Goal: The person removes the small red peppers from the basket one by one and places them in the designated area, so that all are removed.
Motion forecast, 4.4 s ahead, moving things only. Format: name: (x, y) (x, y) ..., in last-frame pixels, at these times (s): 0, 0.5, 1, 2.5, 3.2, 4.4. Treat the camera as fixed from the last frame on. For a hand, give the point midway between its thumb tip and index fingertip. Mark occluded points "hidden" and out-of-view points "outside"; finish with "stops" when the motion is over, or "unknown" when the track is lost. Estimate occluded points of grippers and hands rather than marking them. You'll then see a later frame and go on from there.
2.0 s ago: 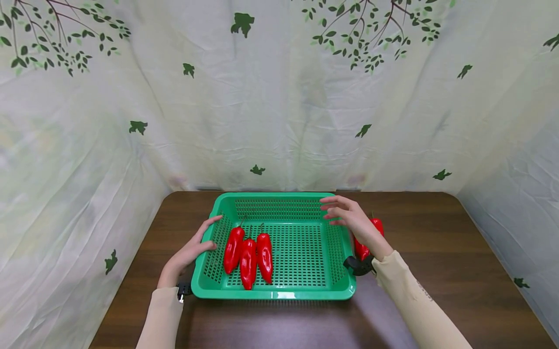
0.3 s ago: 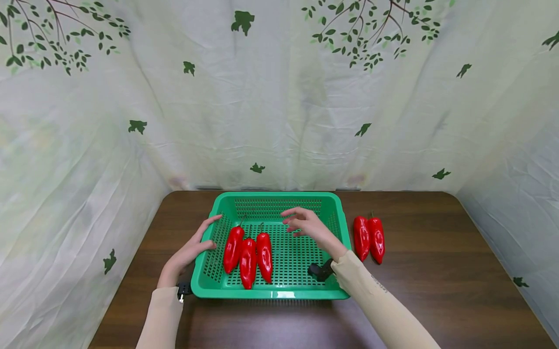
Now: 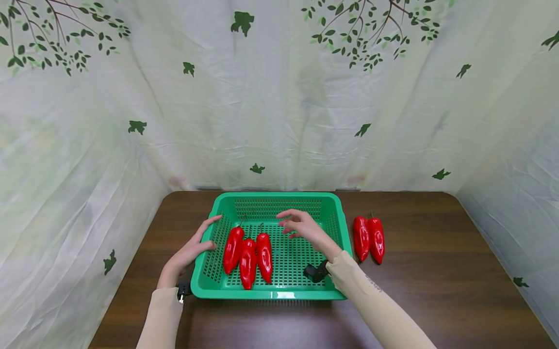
small red pepper: (265, 256) (265, 256) (265, 256) (265, 257) (266, 251) (274, 239)
right hand: (272, 220) (265, 227) (259, 233) (253, 242) (253, 236) (261, 223)

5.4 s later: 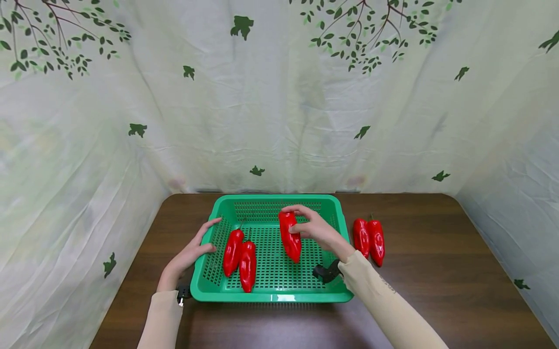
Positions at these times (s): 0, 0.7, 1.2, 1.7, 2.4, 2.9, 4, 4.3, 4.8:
small red pepper: (290, 236) (306, 232) (316, 232) (325, 231) (338, 229) (347, 232) (365, 235) (370, 235) (379, 237)
right hand: (278, 220) (295, 217) (305, 215) (315, 214) (328, 213) (337, 215) (356, 218) (361, 217) (370, 218)

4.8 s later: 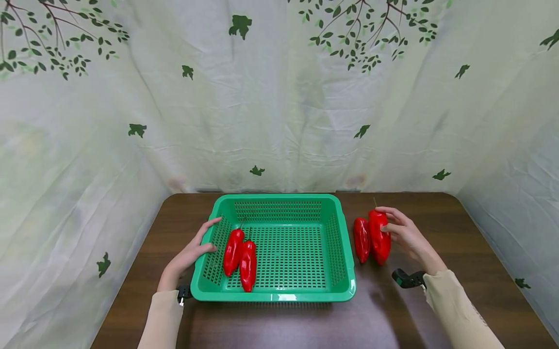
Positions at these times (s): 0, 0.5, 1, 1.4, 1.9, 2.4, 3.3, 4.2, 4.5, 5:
small red pepper: (379, 236) (389, 236) (394, 237) (396, 239) (394, 242) stops
right hand: (370, 217) (378, 218) (384, 219) (386, 222) (384, 226) (380, 226) (387, 223) (379, 216) (373, 213) (361, 210)

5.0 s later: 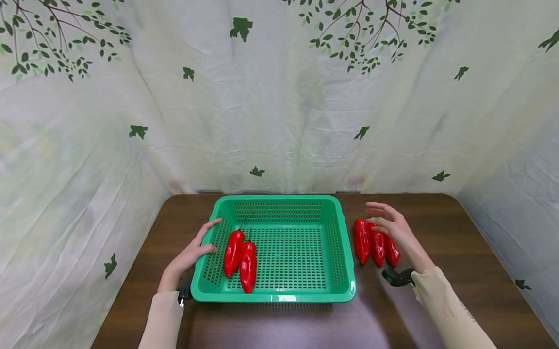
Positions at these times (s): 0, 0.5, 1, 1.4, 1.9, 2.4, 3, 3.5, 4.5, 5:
right hand: (361, 211) (349, 209) (339, 209) (329, 210) (314, 212) (304, 215) (292, 217) (281, 219) (262, 228) (255, 233)

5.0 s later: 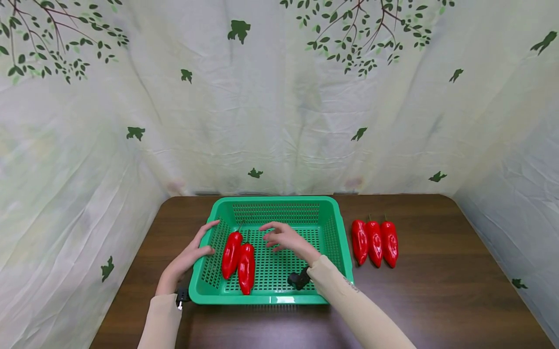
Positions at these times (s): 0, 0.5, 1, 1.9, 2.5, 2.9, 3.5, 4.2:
small red pepper: (246, 269) (246, 269) (246, 269) (246, 269) (247, 269) (243, 270) (246, 267) (252, 253)
right hand: (254, 234) (245, 242) (240, 246) (236, 253) (237, 253) (236, 255) (236, 253) (242, 240)

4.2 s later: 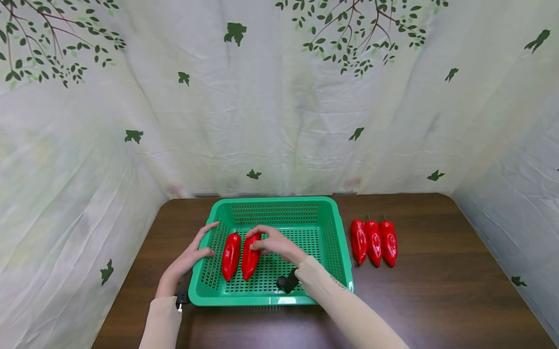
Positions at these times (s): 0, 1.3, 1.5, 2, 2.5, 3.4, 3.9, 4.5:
small red pepper: (251, 254) (279, 239) (287, 238) (306, 236) (321, 235) (339, 235) (355, 236) (372, 238)
right hand: (241, 241) (268, 224) (276, 222) (295, 220) (312, 219) (330, 219) (344, 220) (362, 221)

